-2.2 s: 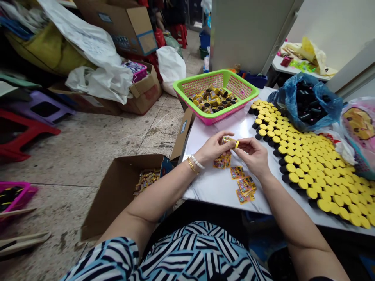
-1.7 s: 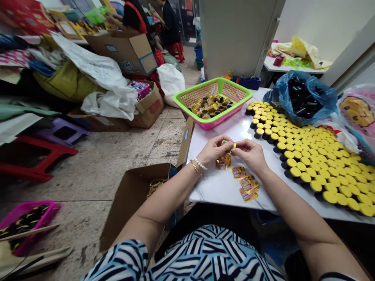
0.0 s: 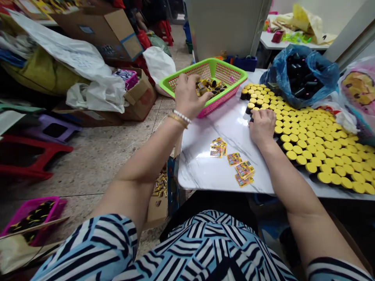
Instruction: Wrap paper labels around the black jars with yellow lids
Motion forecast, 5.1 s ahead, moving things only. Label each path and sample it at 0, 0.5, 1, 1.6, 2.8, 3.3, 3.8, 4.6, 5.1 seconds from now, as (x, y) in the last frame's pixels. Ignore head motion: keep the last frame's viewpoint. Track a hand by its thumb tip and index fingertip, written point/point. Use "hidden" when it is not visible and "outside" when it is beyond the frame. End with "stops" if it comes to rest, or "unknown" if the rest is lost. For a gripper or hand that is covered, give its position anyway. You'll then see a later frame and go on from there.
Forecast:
black jar with yellow lid: hidden (253, 119) hidden hidden (241, 129) stops
yellow printed label: hidden (221, 146) (219, 147) (217, 146) (221, 140) (219, 138) (221, 137) (218, 137) (217, 138)
left hand: (211, 92)/(200, 84) (217, 152)/(217, 153) (216, 149)/(218, 148) (217, 155)/(218, 154) (220, 136)/(216, 136) (217, 131)/(216, 142) (216, 135)/(214, 139) (216, 137)/(215, 136) (218, 138)/(219, 139)
right hand: (251, 122)/(250, 113) (250, 120)/(251, 116) (234, 128)/(239, 135) (228, 134)/(232, 139) (219, 141)/(225, 152) (221, 135)/(226, 144) (224, 134)/(226, 142) (219, 141)/(221, 147) (239, 132)/(239, 125)

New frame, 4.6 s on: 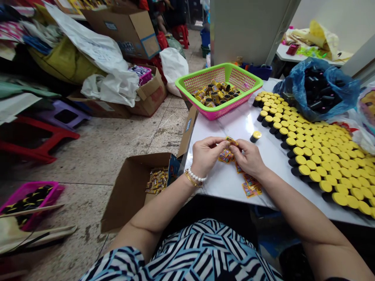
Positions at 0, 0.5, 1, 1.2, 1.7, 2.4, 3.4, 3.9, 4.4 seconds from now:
black jar with yellow lid: (255, 137) (256, 137) (243, 135) (240, 138) (242, 137) (239, 139) (239, 144) (238, 142) (240, 138)
left hand: (229, 141)/(228, 140) (231, 143)/(231, 143) (226, 138)/(227, 138) (227, 138)/(228, 137) (228, 138)/(229, 139) (226, 137)/(228, 139) (228, 137)/(227, 143) (228, 137)/(229, 143) (228, 138)/(225, 126)
right hand: (231, 146)/(232, 152) (251, 138)/(252, 131) (248, 137)/(246, 128) (245, 138)/(242, 130) (244, 139)/(245, 133) (241, 141)/(244, 136) (240, 140)/(240, 140) (241, 139)/(244, 138) (241, 142)/(246, 134)

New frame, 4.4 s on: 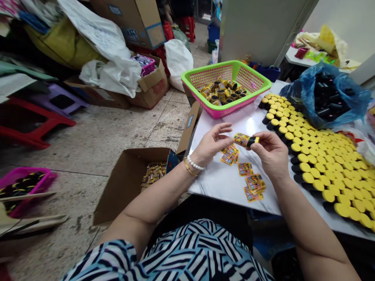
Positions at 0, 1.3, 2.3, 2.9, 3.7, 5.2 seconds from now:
black jar with yellow lid: (248, 141) (248, 130) (251, 136) (251, 137) (250, 139) (251, 133)
yellow printed label: (241, 140) (247, 129) (251, 134) (250, 136) (249, 136) (250, 132)
left hand: (235, 140)/(232, 126) (256, 135)/(252, 131) (254, 124)/(251, 136) (254, 123)/(250, 138) (254, 126)/(251, 136) (254, 123)/(247, 132)
right hand: (248, 145)/(253, 137) (252, 137)/(256, 133) (255, 140)/(258, 135) (256, 141)/(257, 137) (251, 142)/(254, 132) (251, 139)/(257, 132)

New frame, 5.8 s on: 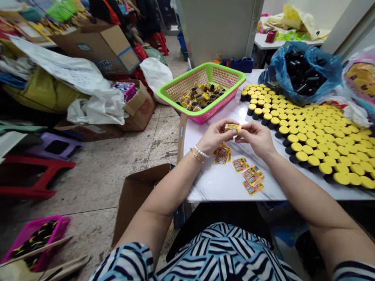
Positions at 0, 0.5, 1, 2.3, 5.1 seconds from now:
black jar with yellow lid: (233, 128) (235, 132) (235, 138) hidden hidden
yellow printed label: (232, 127) (234, 132) (234, 137) hidden hidden
green and pink plastic basket: (202, 91) (202, 91) (202, 91) (202, 92) (222, 88)
left hand: (238, 131)/(238, 126) (235, 123)/(235, 134) (235, 121)/(234, 139) (190, 101)/(193, 106) (221, 97)/(217, 96)
right hand: (238, 131)/(240, 131) (237, 134)/(238, 129) (236, 139)/(236, 134) (238, 132)/(237, 123) (248, 96)/(253, 89)

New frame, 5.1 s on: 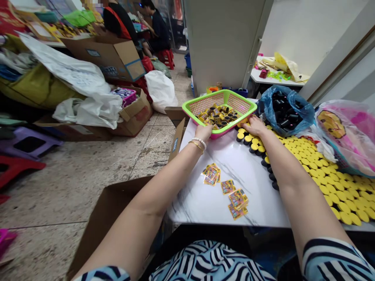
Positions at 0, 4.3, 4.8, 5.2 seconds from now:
bunch of black jars with yellow lids: (311, 172) (292, 163) (298, 166) (297, 163)
right hand: (241, 123)/(246, 118) (352, 200)/outside (356, 207)/outside (364, 216)/outside

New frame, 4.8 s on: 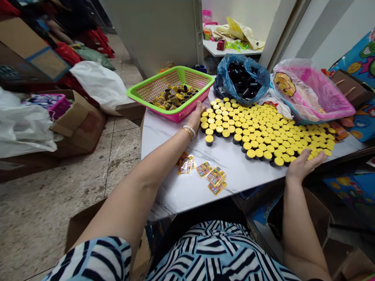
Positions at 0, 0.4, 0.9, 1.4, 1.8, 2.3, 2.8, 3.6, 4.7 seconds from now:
yellow printed label: (203, 169) (203, 169) (203, 169) (202, 171) (190, 153) (185, 150) (182, 151) (187, 152) (182, 142)
right hand: (307, 149)/(323, 151) (312, 154)/(327, 152) (209, 169)/(206, 165) (199, 171)/(201, 168) (188, 153)/(191, 148) (219, 146)/(223, 142) (224, 144)/(231, 142) (221, 139)/(223, 135) (178, 140)/(184, 145)

